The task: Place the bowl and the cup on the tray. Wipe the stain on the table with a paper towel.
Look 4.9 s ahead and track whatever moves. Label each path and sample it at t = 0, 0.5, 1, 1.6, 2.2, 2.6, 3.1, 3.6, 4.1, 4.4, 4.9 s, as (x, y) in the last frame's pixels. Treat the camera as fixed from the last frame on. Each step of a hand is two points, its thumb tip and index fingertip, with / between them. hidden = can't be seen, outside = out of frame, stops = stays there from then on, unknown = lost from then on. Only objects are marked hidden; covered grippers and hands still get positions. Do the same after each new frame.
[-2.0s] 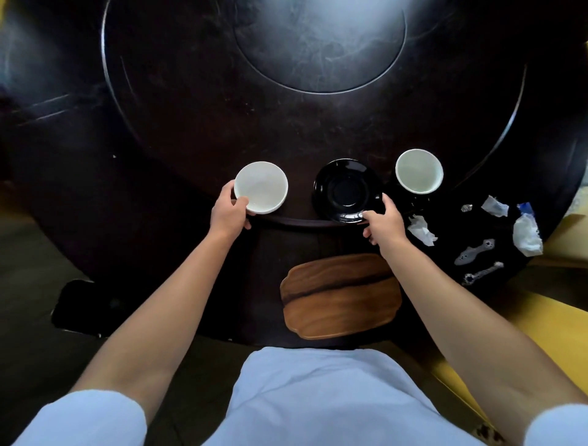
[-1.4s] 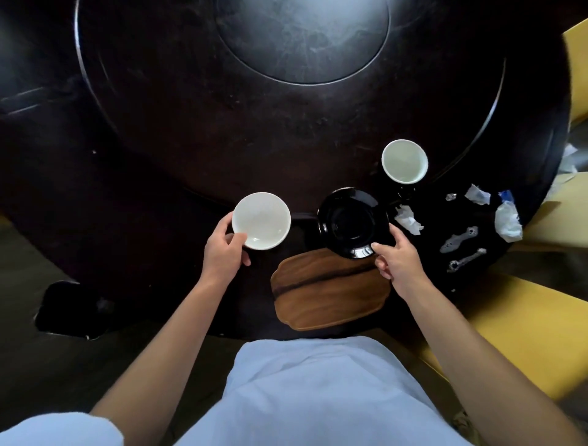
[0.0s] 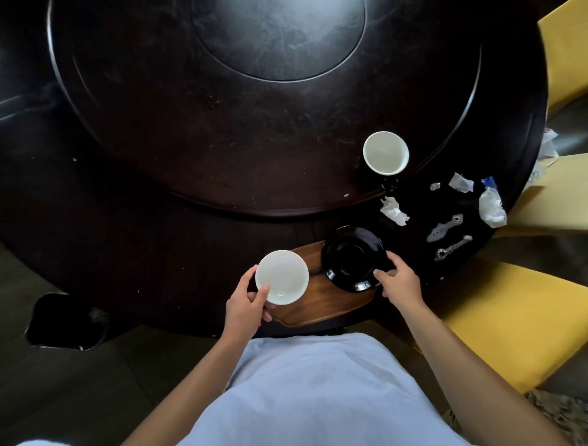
black cup with white interior: (386, 154) (386, 154) (384, 154) (386, 207) (356, 250) (355, 257) (361, 260) stops
small crumpled white tissue: (394, 211) (394, 211) (394, 211) (394, 211) (394, 211) (394, 211) (394, 211) (394, 211) (396, 219) (393, 218) (430, 199)
large crumpled white paper towel: (492, 208) (492, 208) (492, 208) (492, 208) (492, 208) (492, 208) (492, 208) (492, 208) (491, 206) (488, 209) (512, 195)
left hand: (266, 286)/(256, 265) (258, 213)/(253, 200) (273, 180)/(266, 157) (275, 179)/(262, 155) (275, 180)/(263, 156) (277, 180)/(264, 157) (286, 179)/(270, 153) (402, 213)/(404, 196) (386, 220)/(398, 206) (384, 210)/(389, 211) (425, 195)/(426, 194)
right hand: (377, 271)/(388, 252) (398, 190)/(400, 191) (394, 183)/(391, 184) (394, 237)/(387, 245) (363, 281)/(359, 288) (368, 285)/(364, 291) (370, 284)/(373, 301) (484, 232)/(486, 216) (491, 223)/(494, 207) (483, 222)/(486, 213) (505, 203)/(509, 200)

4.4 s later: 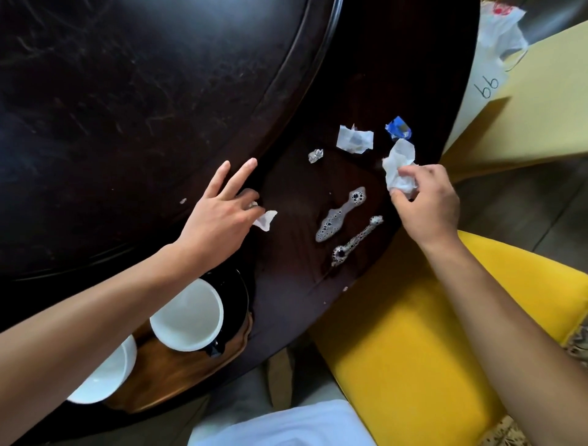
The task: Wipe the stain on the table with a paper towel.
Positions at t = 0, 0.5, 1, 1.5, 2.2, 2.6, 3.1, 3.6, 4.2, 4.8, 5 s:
small crumpled white tissue: (263, 218) (293, 184) (328, 151) (331, 158) (247, 192) (125, 305) outside (122, 414) (128, 398) (146, 380) (150, 379)
large crumpled white paper towel: (401, 167) (424, 141) (401, 134) (394, 138) (350, 143) (286, 197) (149, 411) (153, 393) (166, 375) (162, 382) (172, 385)
blue wrapper: (398, 129) (398, 129) (386, 130) hidden hidden hidden (151, 383) (157, 369) (163, 356) (172, 351) (172, 351)
flat white paper scrap: (355, 140) (355, 140) (355, 140) (355, 140) hidden hidden hidden hidden (156, 353) (157, 338) (157, 338)
left hand: (244, 212)/(255, 210) (282, 180)/(284, 178) (312, 152)/(321, 146) (314, 155)/(319, 142) (253, 207)/(251, 184) (154, 306)/(123, 292) outside (131, 414)/(111, 414) (135, 415)/(122, 405) (148, 395)/(137, 389) (150, 396)/(140, 386)
right hand: (395, 191)/(400, 174) (415, 158)/(422, 150) (395, 136)/(405, 119) (393, 138)/(397, 131) (352, 148)/(358, 144) (277, 193)/(292, 190) (145, 415)/(157, 406) (151, 398)/(159, 388) (163, 384)/(170, 360) (166, 380)/(175, 356) (179, 377)/(184, 360)

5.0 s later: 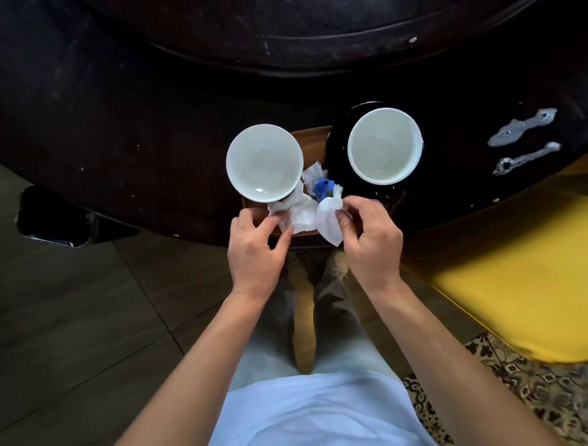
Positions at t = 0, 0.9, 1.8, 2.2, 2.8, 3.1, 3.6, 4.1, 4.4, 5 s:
large crumpled white paper towel: (330, 217) (476, 169) (558, 134) (529, 147) (557, 115) (555, 103) (527, 120) (507, 109) (501, 136) (499, 157)
left hand: (288, 227)/(278, 217) (347, 99)/(342, 95) outside outside outside outside outside outside outside outside
right hand: (343, 210)/(345, 200) (505, 169)/(512, 168) (564, 142)/(565, 141) (529, 156)/(533, 159) (572, 116)/(572, 113) (563, 116)/(556, 113) (531, 127)/(536, 127) (505, 117)/(509, 117) (503, 139)/(505, 136) (503, 162)/(506, 159)

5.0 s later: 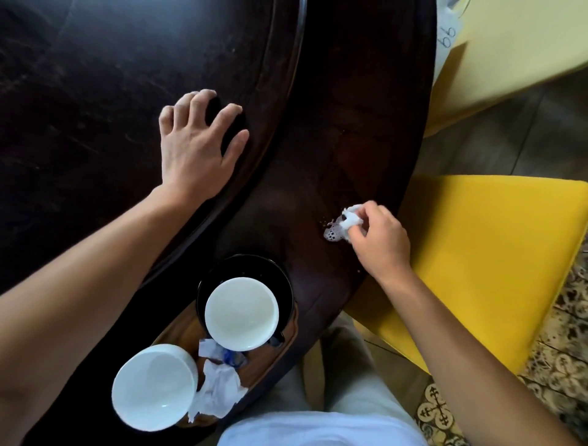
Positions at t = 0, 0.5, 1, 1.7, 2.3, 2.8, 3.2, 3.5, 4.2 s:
large crumpled white paper towel: (351, 221) (363, 254) (349, 195) (356, 121) (317, 233) (347, 230) (349, 274) (328, 216) (349, 193)
left hand: (240, 130)/(230, 108) (225, 138)/(216, 106) (217, 137)/(204, 105) (216, 137)/(202, 105) stops
right hand: (356, 224)/(357, 219) (364, 260)/(370, 258) (353, 194)/(351, 193) (362, 117)/(363, 115) (320, 238)/(323, 234) (351, 234)/(354, 231) (356, 285)/(356, 283) (333, 222)/(335, 219) (361, 193)/(361, 187)

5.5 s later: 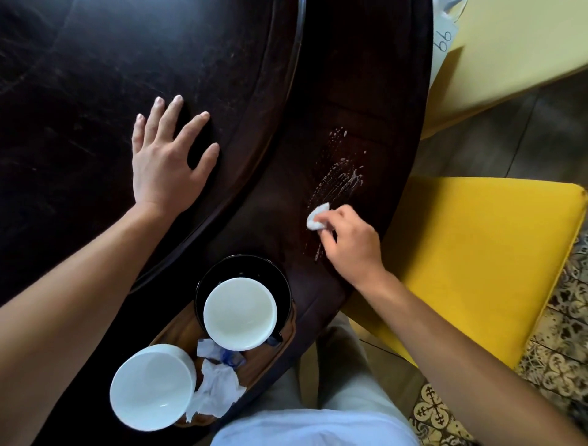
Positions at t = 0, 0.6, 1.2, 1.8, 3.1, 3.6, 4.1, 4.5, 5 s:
large crumpled white paper towel: (318, 217) (331, 237) (341, 244) (375, 188) (328, 223) (341, 117) (312, 218) (358, 150) (380, 170)
right hand: (323, 230)/(319, 221) (331, 246)/(334, 244) (343, 254)/(345, 253) (381, 197)/(381, 192) (322, 232)/(333, 227) (352, 118)/(351, 115) (324, 220)/(321, 216) (369, 156)/(366, 151) (395, 178)/(390, 171)

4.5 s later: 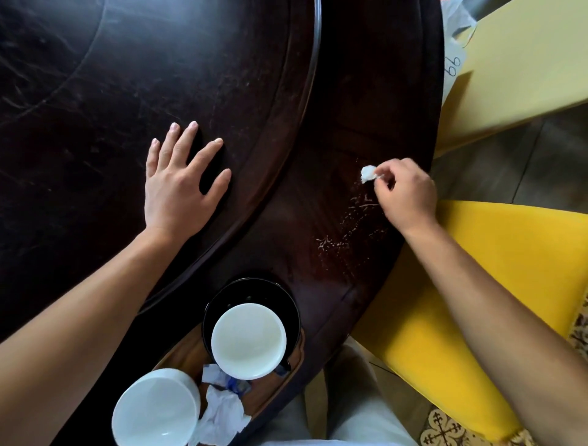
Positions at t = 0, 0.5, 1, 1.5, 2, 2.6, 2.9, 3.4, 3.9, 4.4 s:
large crumpled white paper towel: (369, 174) (391, 195) (344, 243) (333, 249) (344, 251) (324, 259) (362, 193) (367, 153) (327, 248) (375, 190)
right hand: (381, 180)/(378, 175) (406, 203)/(402, 196) (359, 249)/(355, 241) (345, 256)/(342, 249) (353, 262)/(351, 253) (331, 269)/(331, 262) (371, 204)/(370, 198) (378, 161)/(376, 156) (337, 254)/(334, 249) (384, 198)/(383, 193)

